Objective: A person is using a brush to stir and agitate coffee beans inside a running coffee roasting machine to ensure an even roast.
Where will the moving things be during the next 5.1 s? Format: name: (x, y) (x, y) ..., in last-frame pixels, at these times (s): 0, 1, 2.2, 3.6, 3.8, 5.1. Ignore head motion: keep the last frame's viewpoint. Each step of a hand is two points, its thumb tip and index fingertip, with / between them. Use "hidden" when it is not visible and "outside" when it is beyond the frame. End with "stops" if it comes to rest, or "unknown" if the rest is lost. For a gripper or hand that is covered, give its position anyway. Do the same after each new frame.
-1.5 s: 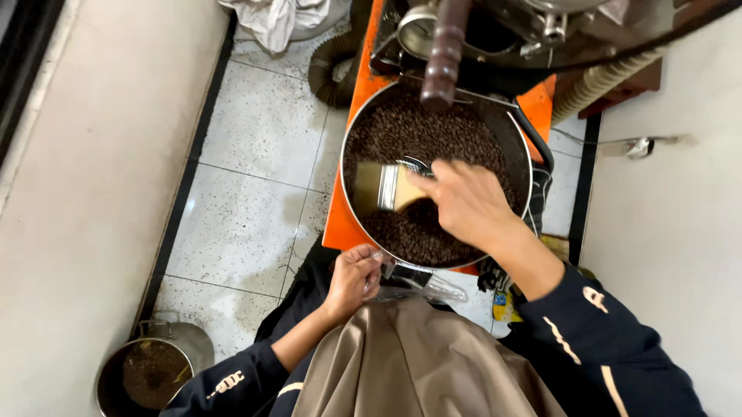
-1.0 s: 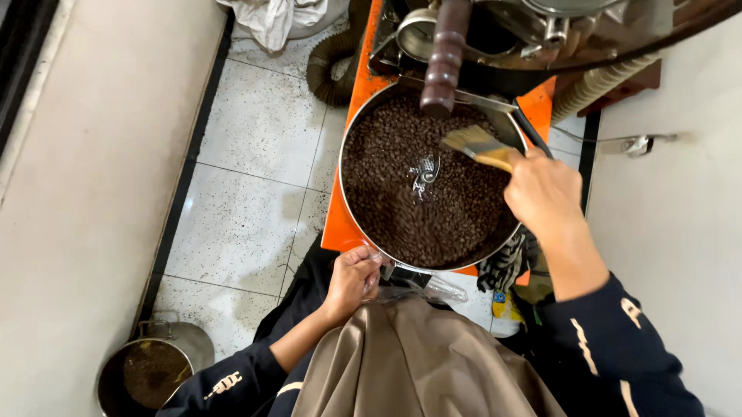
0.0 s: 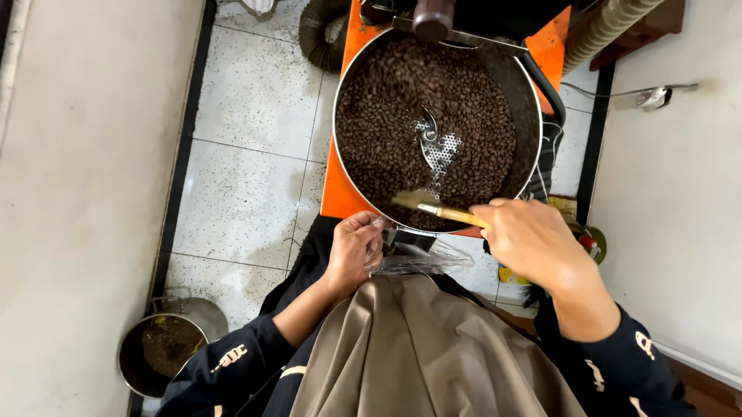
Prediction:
wooden-handled paintbrush: (438, 211) (476, 88) (438, 206) (461, 186) (438, 192) (493, 131)
right hand: (495, 218)/(476, 215) (519, 116)/(497, 84) (497, 211)/(480, 203) (509, 214)/(498, 195) (487, 218)/(476, 198) (529, 170)/(519, 143)

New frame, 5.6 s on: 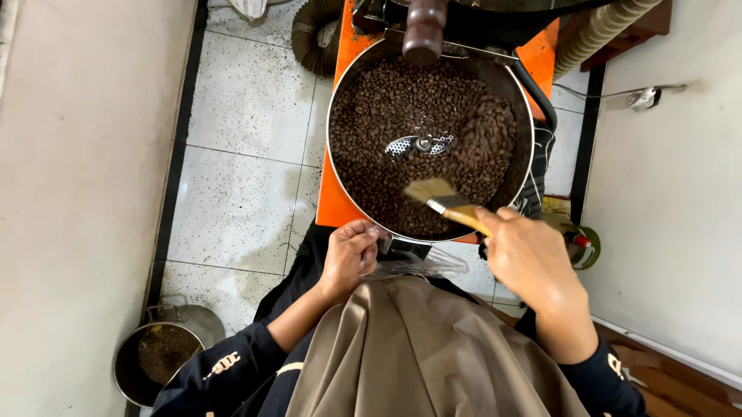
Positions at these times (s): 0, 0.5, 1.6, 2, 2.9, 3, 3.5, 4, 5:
wooden-handled paintbrush: (448, 205) (398, 206) (466, 176) (429, 212) (392, 131) (410, 105) (488, 150) (432, 217) (420, 103)
right hand: (496, 234)/(480, 215) (455, 227)/(434, 208) (511, 207)/(500, 203) (482, 229)/(466, 220) (439, 153)/(425, 137) (455, 130)/(438, 112) (529, 177)/(525, 172) (490, 237)/(473, 230) (467, 132)/(446, 106)

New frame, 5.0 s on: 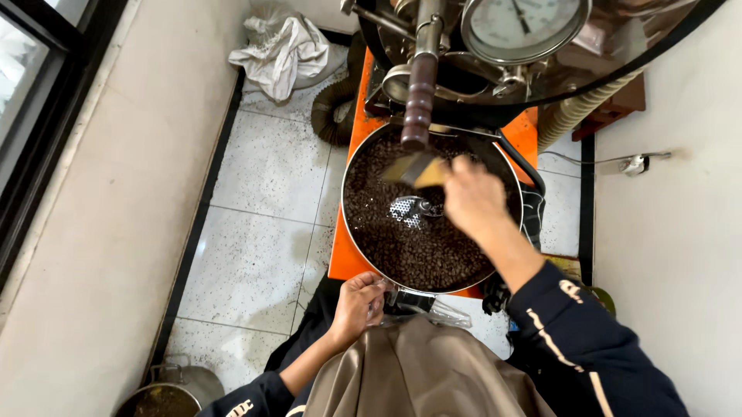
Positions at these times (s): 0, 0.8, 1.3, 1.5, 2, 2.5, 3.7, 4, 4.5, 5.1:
wooden-handled paintbrush: (420, 170) (439, 266) (425, 269) (421, 235) (413, 164) (480, 194) (430, 265) (397, 234) (435, 155) (476, 227)
right hand: (461, 194)/(442, 173) (492, 276)/(487, 288) (475, 272)/(473, 284) (472, 257)/(456, 247) (456, 181)/(437, 159) (518, 214)/(515, 220) (478, 268)/(468, 266) (448, 237)/(416, 219) (470, 174)/(461, 165) (523, 255)/(515, 245)

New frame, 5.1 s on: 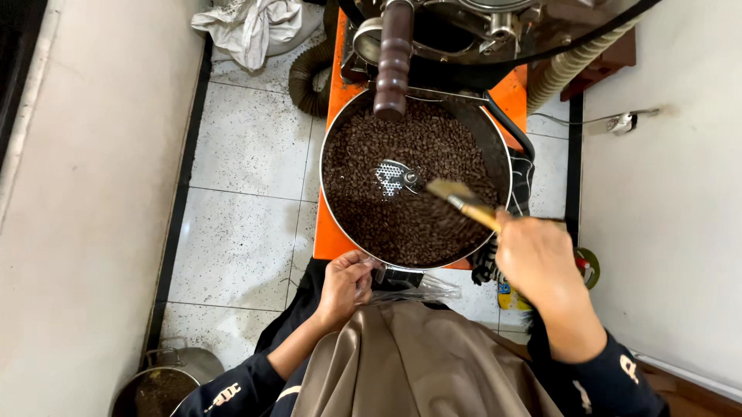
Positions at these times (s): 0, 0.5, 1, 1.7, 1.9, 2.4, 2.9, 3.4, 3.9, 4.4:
wooden-handled paintbrush: (464, 203) (455, 209) (424, 240) (379, 148) (423, 127) (476, 183) (428, 227) (419, 241) (404, 126) (451, 204)
right hand: (512, 230)/(504, 219) (492, 233)/(486, 221) (474, 251)/(460, 245) (418, 156)/(402, 152) (453, 142)/(441, 133) (521, 209)/(511, 213) (484, 246)/(471, 246) (466, 253)/(462, 258) (446, 156)/(432, 128) (494, 232)/(492, 237)

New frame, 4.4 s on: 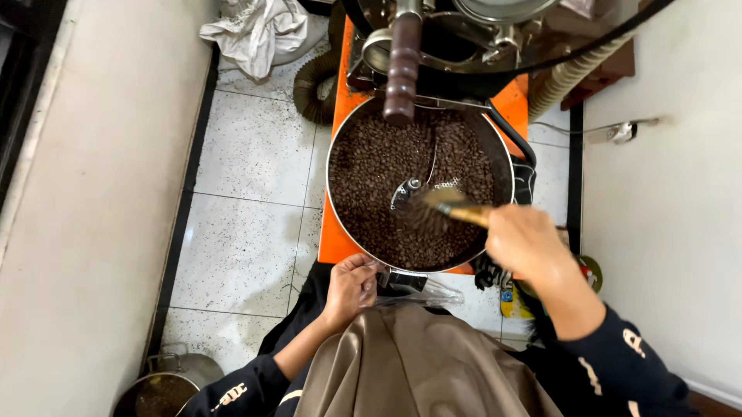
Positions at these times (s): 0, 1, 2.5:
wooden-handled paintbrush: (453, 207) (384, 221) (411, 244)
right hand: (496, 235)/(494, 240) (436, 224)/(403, 206) (450, 251)/(452, 267)

